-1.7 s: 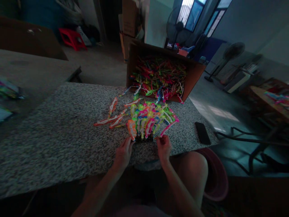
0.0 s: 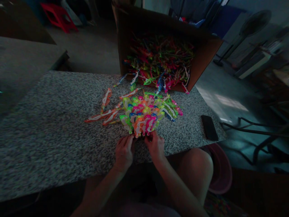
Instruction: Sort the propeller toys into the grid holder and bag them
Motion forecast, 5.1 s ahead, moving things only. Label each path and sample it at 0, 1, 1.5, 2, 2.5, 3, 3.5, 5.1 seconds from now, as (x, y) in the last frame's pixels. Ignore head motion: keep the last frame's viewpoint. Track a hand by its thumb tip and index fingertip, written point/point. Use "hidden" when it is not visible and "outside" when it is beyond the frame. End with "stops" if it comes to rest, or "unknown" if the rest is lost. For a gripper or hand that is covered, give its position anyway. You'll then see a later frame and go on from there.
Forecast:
blue propeller toy: (168, 115) (167, 113) hidden hidden hidden (115, 131) (124, 128) (121, 132)
yellow propeller toy: hidden hidden hidden hidden (170, 107) (167, 124) (168, 124) (165, 119)
left hand: (134, 141)/(135, 136) (135, 136)/(131, 136) (166, 135)/(174, 127) (162, 141)/(166, 140) (135, 165)/(143, 159) (127, 142)/(125, 139) (130, 143)/(128, 138) (128, 142)/(127, 137)
right hand: (147, 138)/(148, 136) (166, 123)/(165, 119) (177, 150)/(173, 144) unknown

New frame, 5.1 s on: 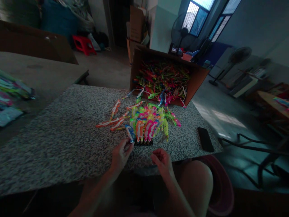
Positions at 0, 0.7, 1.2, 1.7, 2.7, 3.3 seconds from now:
blue propeller toy: (162, 99) (162, 99) (161, 100) (167, 143) (169, 133) (161, 131)
right hand: (151, 154)/(153, 154) (162, 132)/(162, 133) (167, 97)/(169, 98) (168, 128)/(168, 128) (157, 145)/(158, 142) (155, 142)/(158, 140)

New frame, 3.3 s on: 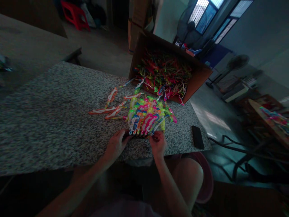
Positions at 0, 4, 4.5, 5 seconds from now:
black grid holder filled with toys: (140, 134) (140, 134) (137, 131) (135, 129)
blue propeller toy: (158, 125) (155, 119) hidden hidden
clear plastic bag: hidden (114, 186) (50, 127) hidden
left hand: (131, 136)/(129, 134) (97, 166)/(99, 173) (98, 119)/(101, 123) unknown
right hand: (151, 136)/(154, 134) (154, 176)/(152, 163) unknown

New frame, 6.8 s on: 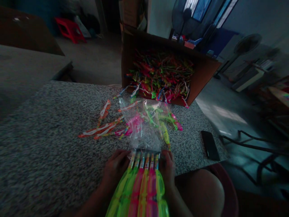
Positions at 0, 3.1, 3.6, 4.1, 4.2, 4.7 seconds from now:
black grid holder filled with toys: (145, 155) (141, 144) stops
clear plastic bag: (144, 127) (139, 115) (139, 115) (139, 115) (139, 115) (142, 123)
small paper label: hidden hidden hidden outside (203, 194) (147, 141)
right hand: (162, 160)/(159, 156) (217, 189)/(214, 187) unknown

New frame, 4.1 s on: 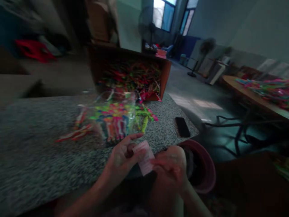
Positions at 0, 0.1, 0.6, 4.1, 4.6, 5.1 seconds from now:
clear plastic bag: (111, 116) (111, 116) (121, 124) hidden hidden hidden
small paper label: (144, 157) (141, 140) (110, 123) hidden hidden hidden
left hand: (143, 151)/(142, 137) (123, 146)/(114, 123) (84, 134)/(89, 136) unknown
right hand: (156, 172)/(152, 163) (151, 142)/(152, 130) (107, 111)/(107, 115) unknown

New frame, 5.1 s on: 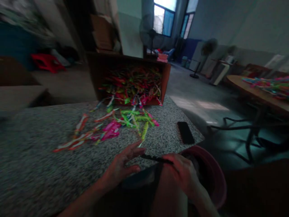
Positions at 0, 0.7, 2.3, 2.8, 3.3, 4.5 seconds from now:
yellow propeller toy: (144, 131) (141, 132) (135, 136) (134, 139) (132, 136) (111, 144)
black grid holder: (157, 159) (101, 168) stops
pink propeller toy: hidden hidden (96, 128) (91, 156) (92, 145) (107, 143)
left hand: (139, 163)/(142, 149) (96, 143)/(99, 138) (93, 128)/(98, 124) (90, 138)/(93, 136) (93, 166)/(94, 164) (107, 159)/(111, 156)
right hand: (166, 166)/(162, 160) (137, 132)/(136, 132) (128, 149)/(131, 150) (128, 151)/(131, 152) (126, 150)/(130, 149) (117, 126)/(114, 127)

